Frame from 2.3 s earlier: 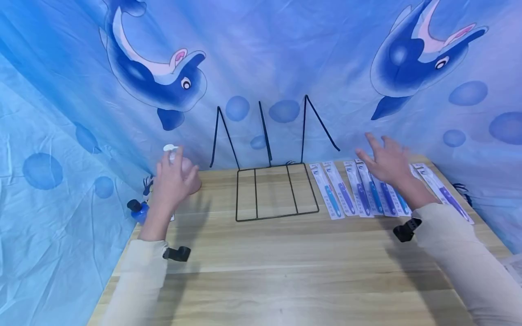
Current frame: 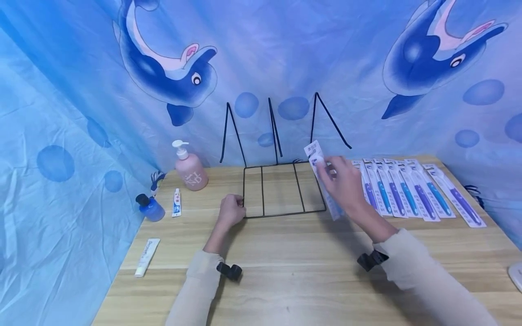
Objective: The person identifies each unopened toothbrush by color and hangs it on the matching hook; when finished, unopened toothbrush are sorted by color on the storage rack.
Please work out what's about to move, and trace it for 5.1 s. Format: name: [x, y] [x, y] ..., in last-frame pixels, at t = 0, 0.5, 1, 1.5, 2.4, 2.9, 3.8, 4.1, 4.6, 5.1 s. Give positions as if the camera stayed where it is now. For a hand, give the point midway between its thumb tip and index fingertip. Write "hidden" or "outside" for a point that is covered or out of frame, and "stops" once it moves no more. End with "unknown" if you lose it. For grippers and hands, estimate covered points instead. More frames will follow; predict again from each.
packaged blue toothbrush: [324, 180] [310, 176] [297, 173] [284, 156] [270, 130] stops
right hand: [317, 163] [300, 168] [286, 167] [279, 149] [266, 115] [266, 114] [313, 131] [333, 158] [340, 172] [340, 160]

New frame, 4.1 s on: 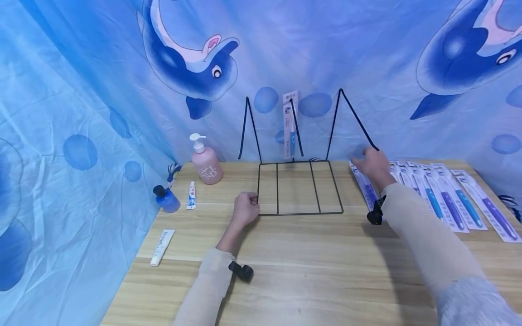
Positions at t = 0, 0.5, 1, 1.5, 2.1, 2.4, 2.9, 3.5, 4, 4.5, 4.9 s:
packaged purple toothbrush: [366, 189] [366, 189] [375, 184] [390, 167] [426, 167] [447, 184] [416, 192] [380, 174] [350, 141] [341, 124] [338, 123]
right hand: [353, 159] [360, 173] [362, 161] [370, 143] [395, 135] [404, 150] [390, 168] [372, 155] [351, 126] [342, 110] [340, 112]

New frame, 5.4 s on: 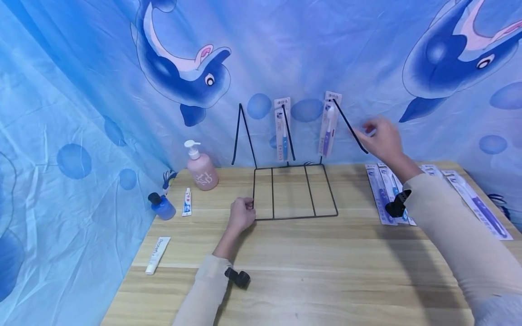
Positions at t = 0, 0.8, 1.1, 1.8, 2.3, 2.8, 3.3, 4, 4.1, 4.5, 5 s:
packaged purple toothbrush: [381, 194] [381, 194] [380, 193] [381, 182] [391, 170] [395, 174] [388, 185] [364, 172] [359, 167] [340, 147] [332, 130]
right hand: [354, 129] [374, 177] [375, 178] [376, 158] [383, 143] [391, 149] [383, 170] [362, 160] [358, 156] [344, 137] [333, 121]

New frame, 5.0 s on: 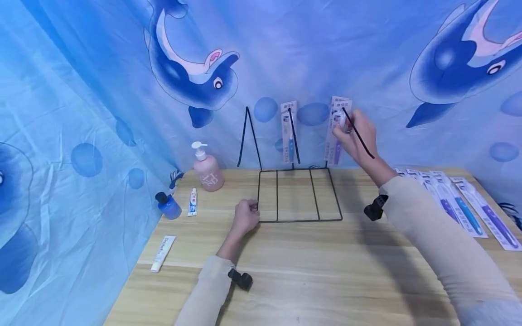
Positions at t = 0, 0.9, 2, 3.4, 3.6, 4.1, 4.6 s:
packaged blue toothbrush: [408, 212] [408, 212] [398, 198] [413, 171] [417, 164] [399, 168] [343, 185]
right hand: [339, 124] [351, 130] [392, 182] [408, 144] [412, 134] [392, 140] [335, 167]

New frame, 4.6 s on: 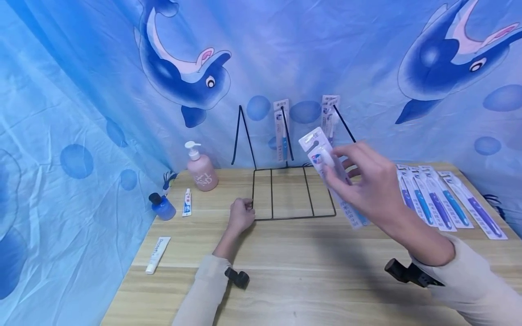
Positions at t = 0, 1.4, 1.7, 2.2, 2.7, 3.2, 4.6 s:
packaged blue toothbrush: [334, 179] [290, 149] [283, 139] [282, 131] stops
right hand: [327, 162] [287, 138] [281, 128] [279, 119] [281, 128] [329, 157] [399, 177]

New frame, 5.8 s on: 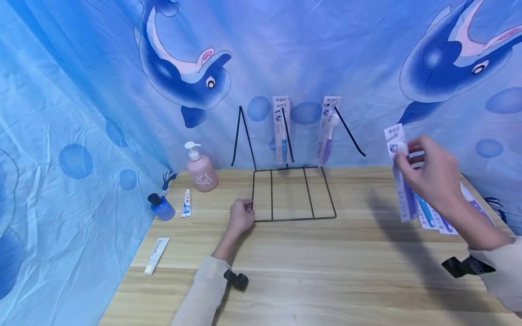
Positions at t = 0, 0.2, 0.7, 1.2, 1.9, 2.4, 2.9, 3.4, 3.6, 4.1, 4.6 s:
packaged purple toothbrush: [402, 174] [400, 180] [380, 193] [366, 187] [339, 148] [332, 136] stops
packaged blue toothbrush: [425, 207] [425, 207] [425, 207] [425, 207] [425, 207] [425, 207] [425, 207] [425, 207] [425, 207] [425, 207] [414, 188]
right hand: [402, 151] [401, 157] [378, 176] [364, 169] [342, 139] [334, 126] [332, 125] [358, 139] [384, 147] [414, 177] [405, 182]

